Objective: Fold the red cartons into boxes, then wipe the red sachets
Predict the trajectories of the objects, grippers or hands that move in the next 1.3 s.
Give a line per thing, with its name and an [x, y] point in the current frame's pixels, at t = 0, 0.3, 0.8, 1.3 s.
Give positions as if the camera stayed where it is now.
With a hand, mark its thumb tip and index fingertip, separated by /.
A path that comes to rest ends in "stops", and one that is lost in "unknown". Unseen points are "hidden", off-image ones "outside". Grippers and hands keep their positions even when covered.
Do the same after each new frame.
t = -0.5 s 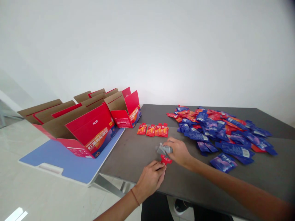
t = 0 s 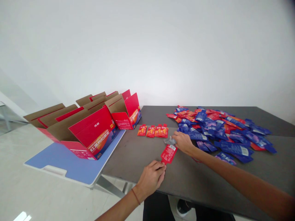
grey cloth: [170, 141] [177, 131] [181, 133] [160, 157]
red sachet: [169, 153] [169, 152] [168, 153] [165, 163]
left hand: [164, 172]/[169, 170] [165, 160]/[163, 154] [165, 162]/[166, 161] [164, 173]/[165, 171]
right hand: [176, 140]/[173, 140] [180, 131]/[177, 129] [183, 131]/[182, 129] [165, 154]/[161, 154]

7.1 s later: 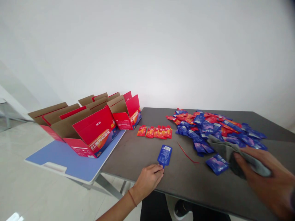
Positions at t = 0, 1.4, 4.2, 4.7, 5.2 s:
grey cloth: hidden [159, 160] hidden hidden [233, 158]
blue sachet: [165, 155] [162, 152] [194, 151] stops
red sachet: hidden hidden [174, 135] [163, 155] [168, 160]
left hand: [163, 175]/[166, 172] [163, 175]/[166, 174] [169, 131]/[169, 130] [158, 156]/[154, 152] [165, 172]/[161, 169]

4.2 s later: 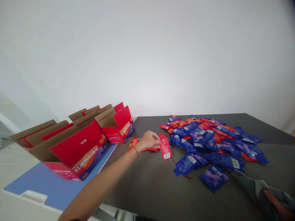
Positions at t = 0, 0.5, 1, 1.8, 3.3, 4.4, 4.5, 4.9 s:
grey cloth: hidden hidden [223, 175] [162, 164] [162, 151] [151, 174] [146, 185] [160, 162]
red sachet: [165, 148] [155, 171] [160, 178] [159, 180] [156, 176] [153, 184] [155, 177] [156, 180]
left hand: [160, 143]/[159, 142] [150, 174]/[145, 169] [157, 193]/[153, 190] [154, 206]/[160, 200] [152, 190]/[154, 189] [151, 202]/[157, 197] stops

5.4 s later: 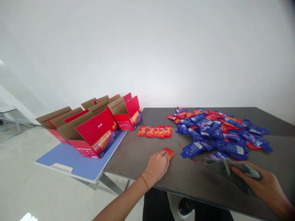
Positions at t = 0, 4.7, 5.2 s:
grey cloth: [230, 170] hidden [157, 166]
red sachet: [168, 154] [136, 132] [136, 132]
left hand: [168, 159]/[169, 159] [160, 179]/[164, 174] [160, 179]/[164, 177]

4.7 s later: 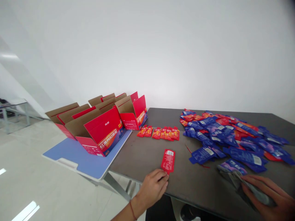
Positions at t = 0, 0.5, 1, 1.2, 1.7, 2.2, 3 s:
grey cloth: hidden [164, 169] [168, 150] [161, 167] [173, 140] [183, 136] [161, 167]
left hand: [168, 183]/[172, 178] [167, 183]/[171, 181] [167, 183]/[172, 180] [167, 183]/[171, 181] [167, 178]/[170, 176] [164, 166]/[164, 164] [167, 182]/[170, 181]

